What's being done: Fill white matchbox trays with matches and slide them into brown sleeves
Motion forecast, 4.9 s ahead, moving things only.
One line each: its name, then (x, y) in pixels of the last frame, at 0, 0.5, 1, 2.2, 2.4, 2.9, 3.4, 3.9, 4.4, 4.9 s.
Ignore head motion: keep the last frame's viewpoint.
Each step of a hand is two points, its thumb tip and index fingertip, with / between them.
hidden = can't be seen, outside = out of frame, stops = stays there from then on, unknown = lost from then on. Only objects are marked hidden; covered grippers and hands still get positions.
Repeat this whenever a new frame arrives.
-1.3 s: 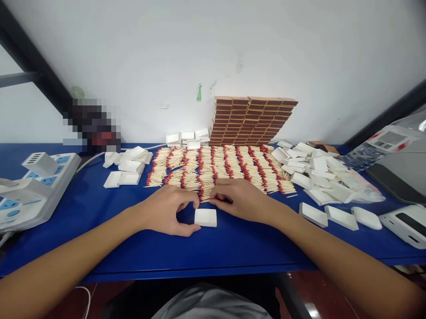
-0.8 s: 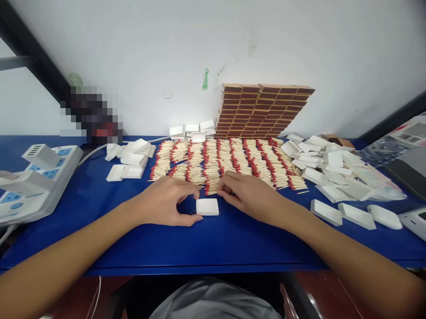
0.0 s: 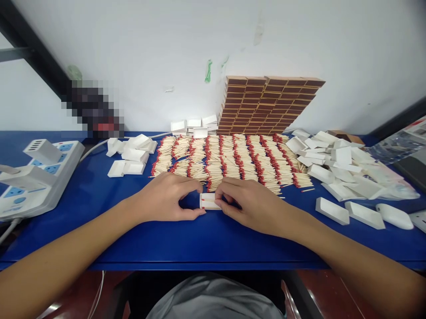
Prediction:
small pinch of red-tipped matches: (210, 200) (210, 209) (210, 209) hidden hidden hidden hidden hidden hidden hidden
right hand: (221, 201)/(222, 204) (222, 191)/(220, 194) (221, 190)/(222, 193) (215, 203)/(216, 205) (215, 200)/(217, 204) (217, 204)/(219, 207) (215, 204)/(219, 205) (216, 201)/(217, 204) (221, 190)/(220, 190) (221, 189)/(221, 190)

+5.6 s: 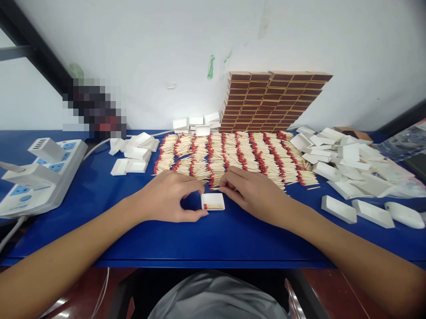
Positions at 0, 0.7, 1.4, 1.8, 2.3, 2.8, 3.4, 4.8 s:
small pinch of red-tipped matches: (218, 188) (217, 192) (217, 192) (217, 193) (219, 194) (218, 191) (218, 191) (213, 200)
right hand: (223, 187)/(224, 189) (223, 191)/(224, 191) (223, 192)/(225, 192) (223, 192)/(225, 194) (223, 191)/(225, 194) (222, 189)/(224, 188) (223, 188)/(224, 189) (218, 198)/(220, 199)

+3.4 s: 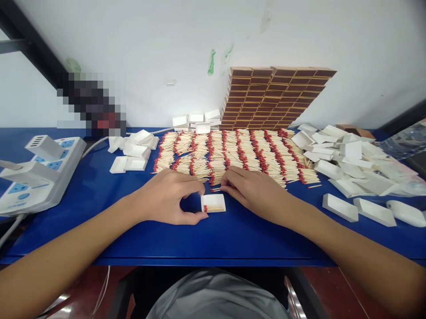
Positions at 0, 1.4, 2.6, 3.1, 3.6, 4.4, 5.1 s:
small pinch of red-tipped matches: (218, 189) (213, 198) hidden hidden hidden hidden hidden
right hand: (223, 186)/(225, 187) (218, 196)/(221, 197) (224, 184)/(225, 186) (225, 184)/(226, 187) (225, 184)/(227, 188) (224, 187)/(225, 189) (220, 190)/(222, 189)

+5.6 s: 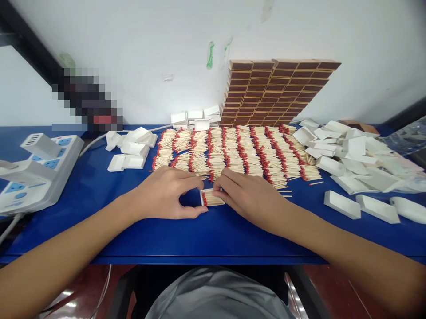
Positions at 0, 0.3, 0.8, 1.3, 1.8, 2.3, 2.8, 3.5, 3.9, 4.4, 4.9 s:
small pinch of red-tipped matches: hidden hidden hidden (218, 181) (213, 190) hidden hidden hidden hidden hidden hidden
right hand: (215, 191)/(218, 190) (219, 184)/(220, 184) (223, 181)/(221, 180) (223, 179)/(224, 180) (221, 187)/(220, 188) (223, 186)/(222, 188) (223, 181)/(223, 182) (224, 180)/(226, 181) stops

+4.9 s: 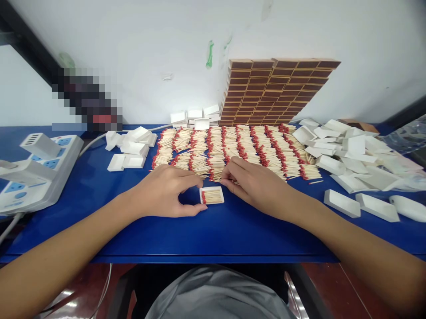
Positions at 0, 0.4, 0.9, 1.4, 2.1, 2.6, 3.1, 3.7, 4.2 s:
small pinch of red-tipped matches: (219, 181) (211, 193) (211, 195) hidden hidden hidden hidden hidden hidden
small pinch of red-tipped matches: hidden hidden hidden hidden hidden hidden (219, 183) (212, 191) (213, 190)
right hand: (223, 180)/(226, 183) (220, 194)/(222, 196) (216, 193)/(220, 196) (225, 177)/(226, 179) (224, 179)/(226, 181) (223, 181)/(224, 184) (223, 180)/(225, 183) (218, 190)/(220, 192) (219, 187)/(221, 187)

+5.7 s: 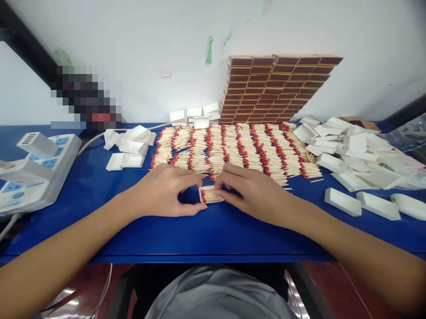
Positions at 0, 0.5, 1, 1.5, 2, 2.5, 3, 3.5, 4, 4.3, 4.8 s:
right hand: (219, 190)/(220, 192) (223, 179)/(224, 182) (216, 191)/(219, 193) (224, 177)/(224, 179) (223, 177)/(223, 178) (223, 177)/(222, 178) (224, 176)/(222, 178) (223, 176)/(221, 179) (223, 177)/(224, 179) stops

